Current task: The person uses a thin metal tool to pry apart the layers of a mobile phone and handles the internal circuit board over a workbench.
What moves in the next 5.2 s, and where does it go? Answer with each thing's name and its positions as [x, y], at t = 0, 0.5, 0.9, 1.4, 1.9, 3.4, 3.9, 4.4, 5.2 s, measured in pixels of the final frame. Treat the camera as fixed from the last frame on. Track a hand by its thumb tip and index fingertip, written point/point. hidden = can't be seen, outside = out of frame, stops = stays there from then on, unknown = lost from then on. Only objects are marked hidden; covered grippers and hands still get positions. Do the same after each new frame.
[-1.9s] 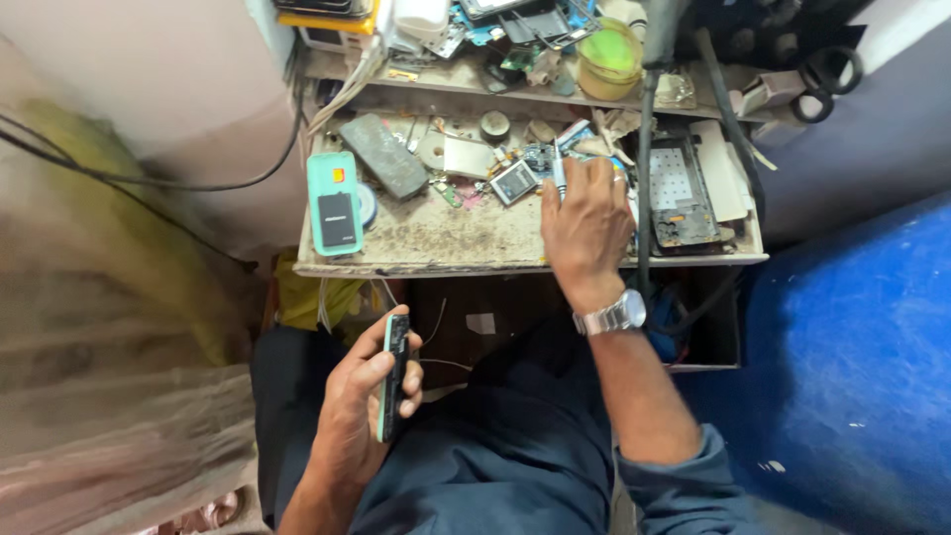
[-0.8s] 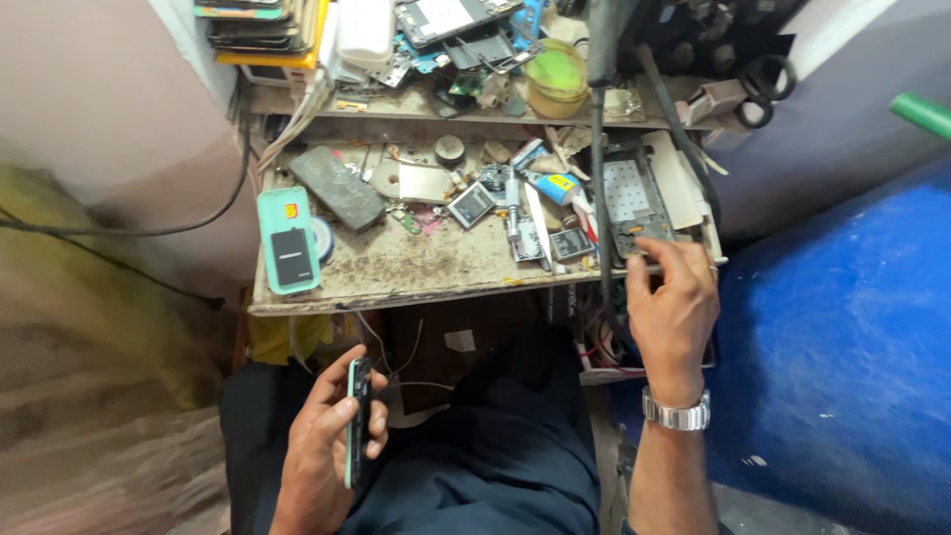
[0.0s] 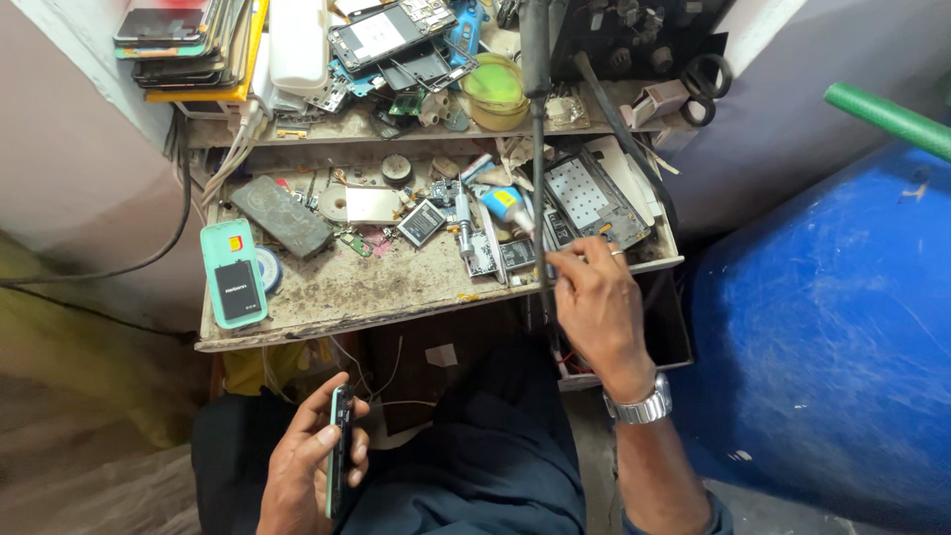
mint green keypad phone: [339, 450] [344, 451] [343, 450] [342, 448] [344, 447] [377, 283] [358, 299] stops
black smartphone frame with silver plate: [591, 201] [591, 201] [591, 201] [591, 201] [591, 201] [632, 183] [667, 189] [697, 187] [602, 207]
blue and white toothbrush: hidden hidden [558, 215] [557, 216] hidden [528, 238] stops
black phone battery: [559, 227] [559, 227] [559, 227] [559, 227] [559, 227] [559, 227] [598, 219] [591, 212] [563, 241]
left hand: [334, 425]/[341, 379] [339, 426]/[347, 379] [336, 426]/[345, 381] [332, 423]/[346, 379] [331, 417]/[357, 376] [407, 295]/[387, 244] [582, 236]/[574, 216] [562, 214]/[561, 208] [535, 305]/[539, 285]
right hand: [562, 274]/[552, 257] [541, 268]/[548, 236] [578, 235]/[581, 219] [587, 232]/[589, 222] [540, 255]/[541, 230] [638, 239]/[671, 200] [676, 244]/[706, 206] [705, 250]/[734, 209] [591, 254]/[627, 220]

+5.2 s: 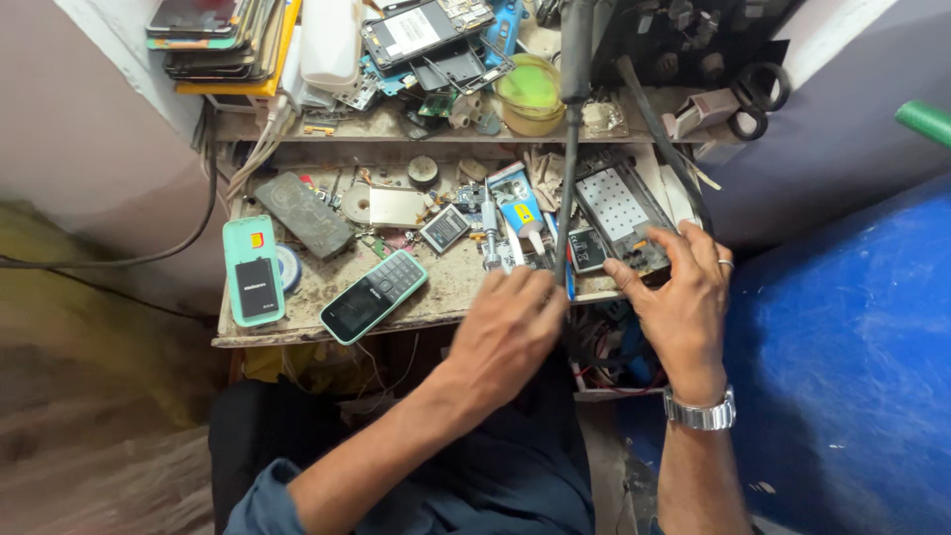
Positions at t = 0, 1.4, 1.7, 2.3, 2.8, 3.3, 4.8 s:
black smartphone frame with silver plate: [624, 217] [554, 218] stops
blue and yellow glue tube: [519, 210] [628, 180] [626, 190] [645, 196] [674, 196] [716, 199] [575, 213]
small crumpled beige rag: [545, 177] [545, 177] [545, 177] [545, 177] [538, 166] [487, 86] hidden
silver precision screwdriver: [489, 221] [480, 226] hidden hidden hidden [471, 228] [467, 219]
left hand: [547, 316]/[552, 295] [506, 296]/[505, 274] [523, 259]/[529, 227] [509, 232]/[511, 236] [531, 196]/[530, 195] [467, 89]/[466, 97] [484, 270]/[465, 268]
right hand: [609, 265]/[650, 232] [665, 182]/[682, 203] [667, 202]/[681, 216] [692, 207]/[701, 222] [735, 209]/[733, 231] [799, 211]/[789, 228] [521, 283]/[534, 280]

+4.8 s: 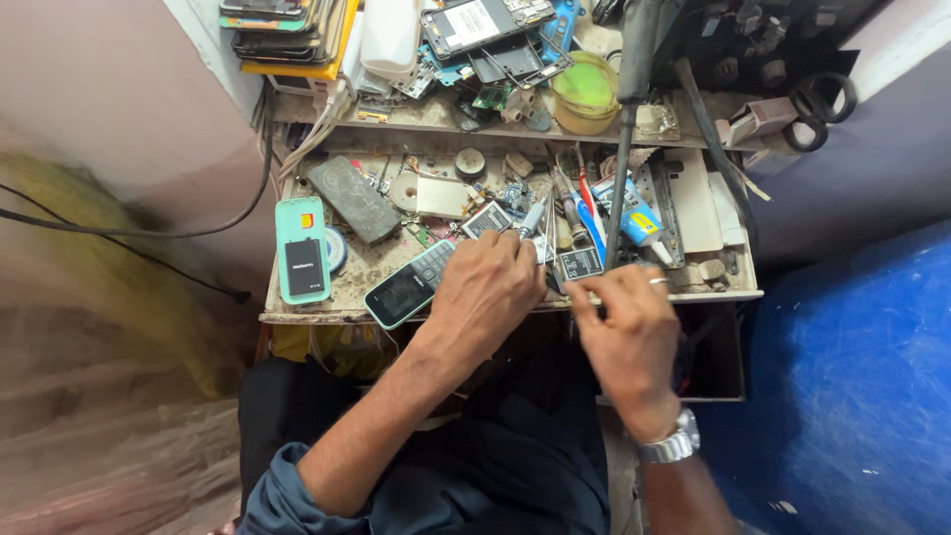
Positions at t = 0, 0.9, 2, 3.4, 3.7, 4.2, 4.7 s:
thin metal pry tool: hidden hidden hidden [555, 267] [588, 236] [677, 227] [546, 265]
silver precision screwdriver: [532, 217] [525, 221] [522, 220] [518, 218] [508, 217] [518, 218] [518, 218]
left hand: [538, 269]/[519, 266] [534, 258]/[514, 261] [533, 257]/[511, 261] [528, 255]/[507, 261] [532, 259]/[509, 262] [492, 284]/[472, 249] [440, 298]/[407, 244]
right hand: [574, 286]/[588, 283] [550, 274]/[563, 264] [549, 272]/[559, 255] [553, 287]/[567, 285] [612, 248]/[623, 256] [773, 224]/[773, 232] [536, 260]/[568, 236]

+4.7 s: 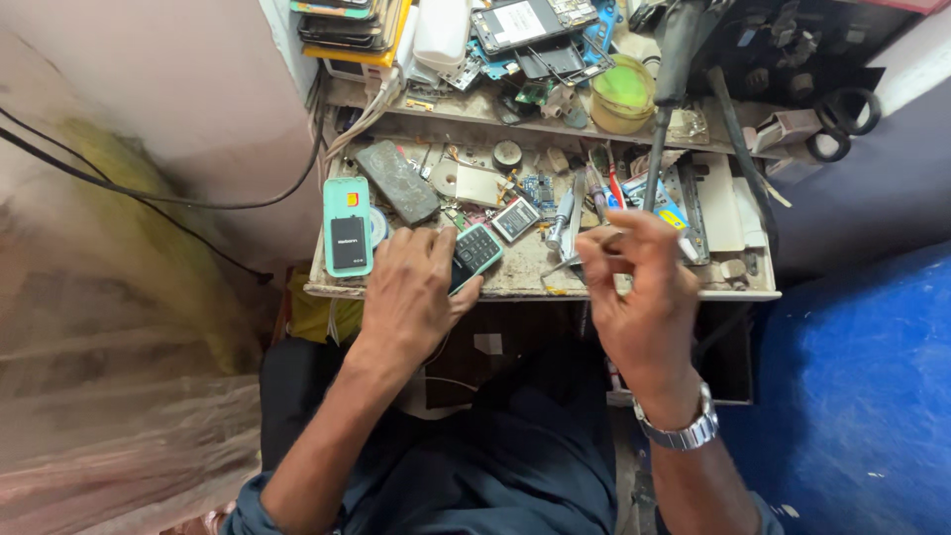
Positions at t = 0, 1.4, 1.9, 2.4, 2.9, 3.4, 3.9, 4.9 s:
mint green keypad phone: [461, 260] [469, 238] [469, 239] [473, 247] [482, 256] [472, 243] [461, 239] [464, 240]
thin metal pry tool: [594, 250] [609, 233] [609, 242] [605, 273] [633, 241] [593, 237] [643, 301] [621, 218]
left hand: [475, 281]/[448, 227] [493, 249]/[469, 192] [497, 250]/[465, 196] [503, 256]/[460, 203] [514, 270]/[469, 200] [505, 257]/[474, 185] [500, 254]/[457, 197] [502, 257]/[461, 194]
right hand: [586, 244]/[619, 222] [533, 225]/[551, 217] [532, 232]/[551, 223] [520, 240]/[539, 240] [551, 240]/[569, 231] [566, 283]/[592, 215] [620, 293]/[592, 301] [567, 222]/[563, 220]

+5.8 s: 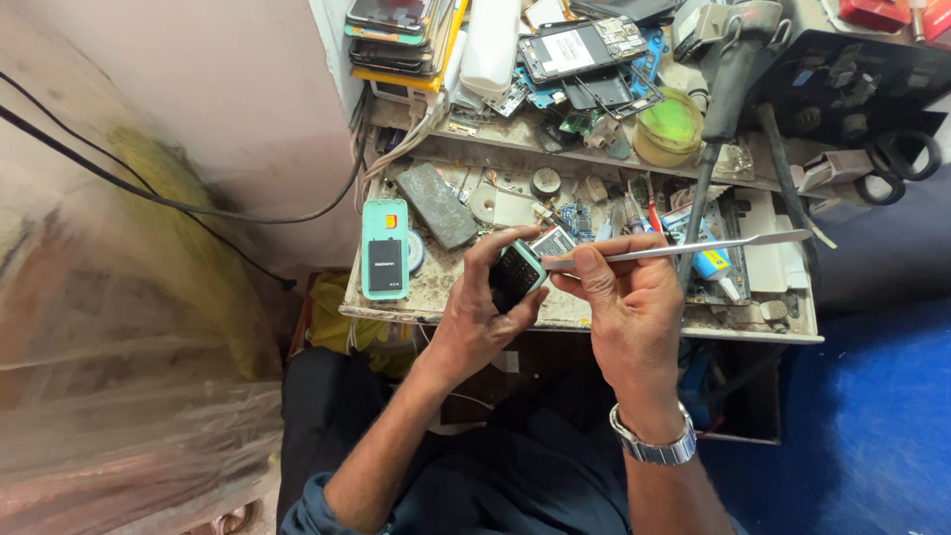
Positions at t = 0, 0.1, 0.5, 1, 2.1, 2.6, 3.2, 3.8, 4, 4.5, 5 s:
mint green keypad phone: [516, 276] [516, 277] [523, 280] [522, 277] [521, 275] [517, 276] [518, 277] [530, 289] stops
thin metal pry tool: [676, 250] [679, 247] [678, 219] [690, 255] [669, 337] [653, 283] [677, 279] [681, 257] [684, 255] [654, 301] [678, 213]
left hand: [546, 295]/[515, 228] [547, 295]/[516, 228] [551, 298]/[521, 234] [551, 295]/[519, 228] [548, 293]/[516, 230] [545, 296]/[518, 232] [545, 298]/[519, 234] [557, 312]/[530, 254] stops
right hand: [585, 253]/[586, 248] [583, 252]/[589, 246] [572, 242]/[585, 241] [586, 261]/[595, 256] [567, 282]/[592, 284] [590, 271]/[596, 267] [589, 269]/[596, 264] [574, 258]/[586, 256] [574, 258]/[588, 255] [553, 265]/[579, 262] [584, 243]/[590, 242]

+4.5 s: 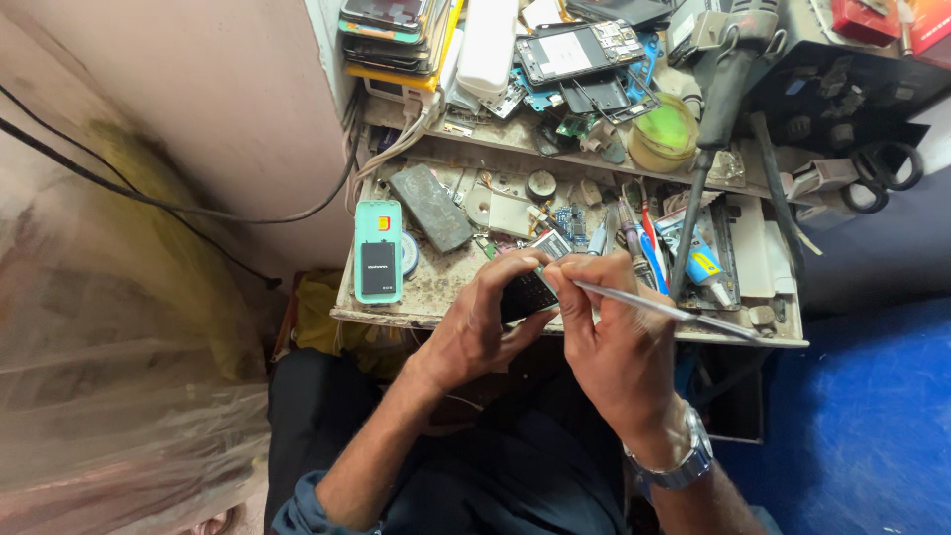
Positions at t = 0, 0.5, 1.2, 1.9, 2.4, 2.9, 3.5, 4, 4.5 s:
mint green keypad phone: [528, 293] [531, 294] [530, 290] [523, 283] [525, 283] [527, 285] [522, 280] [530, 278] [531, 273]
thin metal pry tool: [651, 308] [673, 219] [682, 245] [681, 284] [692, 296] [679, 326] [674, 298] [682, 317] [678, 328]
left hand: [551, 316]/[529, 260] [552, 318]/[532, 261] [551, 316]/[530, 256] [548, 306]/[536, 240] [549, 305]/[538, 239] [548, 300]/[542, 241] [545, 297]/[540, 240] [551, 297]/[550, 239] [555, 291]/[549, 240]
right hand: [550, 270]/[576, 268] [580, 248]/[585, 247] [567, 258]/[586, 255] [589, 277]/[596, 274] [593, 279]/[604, 277] [576, 282]/[593, 285] [582, 272]/[593, 273] [583, 277]/[600, 280] [572, 275]/[593, 278]

